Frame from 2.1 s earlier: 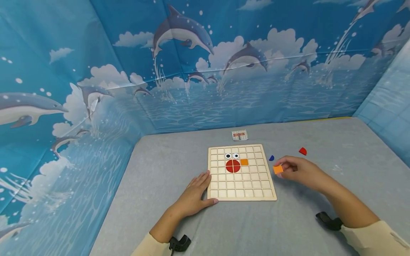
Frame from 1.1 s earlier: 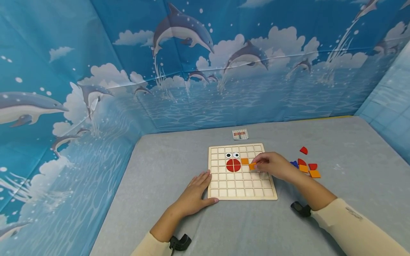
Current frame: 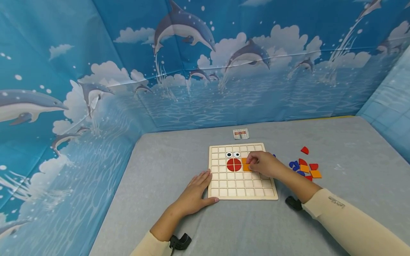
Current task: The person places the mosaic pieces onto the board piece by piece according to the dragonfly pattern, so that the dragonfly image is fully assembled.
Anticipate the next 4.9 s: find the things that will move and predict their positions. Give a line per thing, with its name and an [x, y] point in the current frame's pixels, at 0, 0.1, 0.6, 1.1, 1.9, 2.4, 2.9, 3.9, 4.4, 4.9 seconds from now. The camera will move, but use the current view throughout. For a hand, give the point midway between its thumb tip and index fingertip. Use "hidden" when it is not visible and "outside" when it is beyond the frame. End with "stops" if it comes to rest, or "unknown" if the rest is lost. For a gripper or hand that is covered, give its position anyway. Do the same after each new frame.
right hand: [255, 166] [255, 166] [255, 167] [257, 160] [275, 146] [290, 140] [303, 140] [312, 149] stops

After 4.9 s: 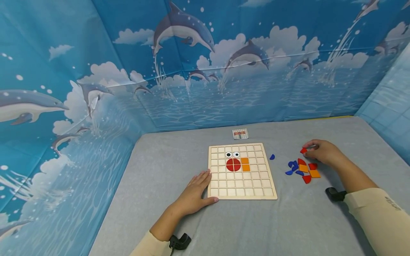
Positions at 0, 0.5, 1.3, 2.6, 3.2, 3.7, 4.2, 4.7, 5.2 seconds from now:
red quarter-circle tile: [304, 151] [307, 155] [306, 153] [269, 148] [256, 151] [253, 156] [254, 158] stops
right hand: [312, 152] [312, 152] [312, 156] [273, 148] [262, 150] [259, 155] [261, 157] stops

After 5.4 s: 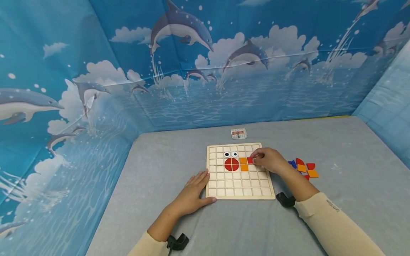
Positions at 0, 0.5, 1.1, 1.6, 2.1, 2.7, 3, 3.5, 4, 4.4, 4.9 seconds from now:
red quarter-circle tile: [300, 161] [300, 161] [300, 161] [300, 161] [300, 161] [299, 162] [299, 161] [299, 161] [291, 155] [278, 155] [265, 155]
right hand: [258, 160] [258, 157] [268, 143] [284, 145] [297, 155] [304, 161] [305, 163] [306, 161] [296, 155] [284, 154] [272, 155]

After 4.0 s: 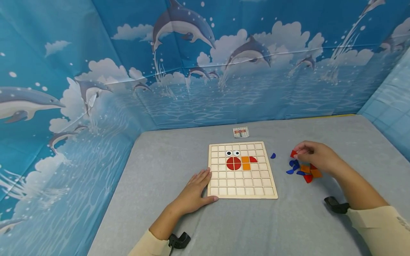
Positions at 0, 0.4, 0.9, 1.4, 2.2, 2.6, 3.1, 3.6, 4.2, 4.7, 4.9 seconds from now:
red quarter-circle tile: [294, 154] [281, 154] [268, 154] [260, 158] [255, 163] [255, 165] stops
right hand: [299, 154] [287, 153] [275, 154] [267, 157] [261, 162] [261, 164] [260, 166] [260, 166] [260, 166] [262, 154] [266, 148]

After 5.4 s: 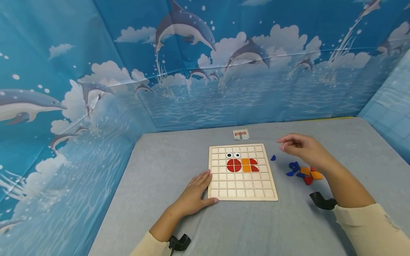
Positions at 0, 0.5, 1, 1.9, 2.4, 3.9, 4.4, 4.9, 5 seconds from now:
orange square tile: [317, 175] [317, 175] [317, 175] [316, 175] [317, 178] [298, 167] [282, 166] [263, 166] [259, 166]
right hand: [285, 144] [299, 152] [311, 162] [321, 172] [322, 177] [303, 169] [287, 168] [269, 168] [265, 168]

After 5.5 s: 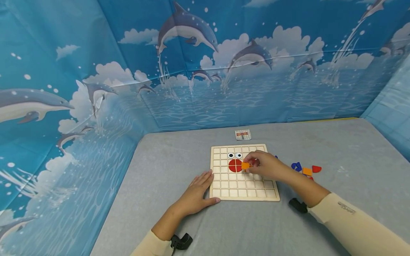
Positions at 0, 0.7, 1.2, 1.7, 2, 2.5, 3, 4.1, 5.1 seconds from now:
orange square tile: [245, 166] [231, 162] [226, 160] stops
right hand: [252, 167] [238, 163] [231, 161] [230, 162] [230, 163] [230, 163] [233, 152] [282, 144] [308, 163]

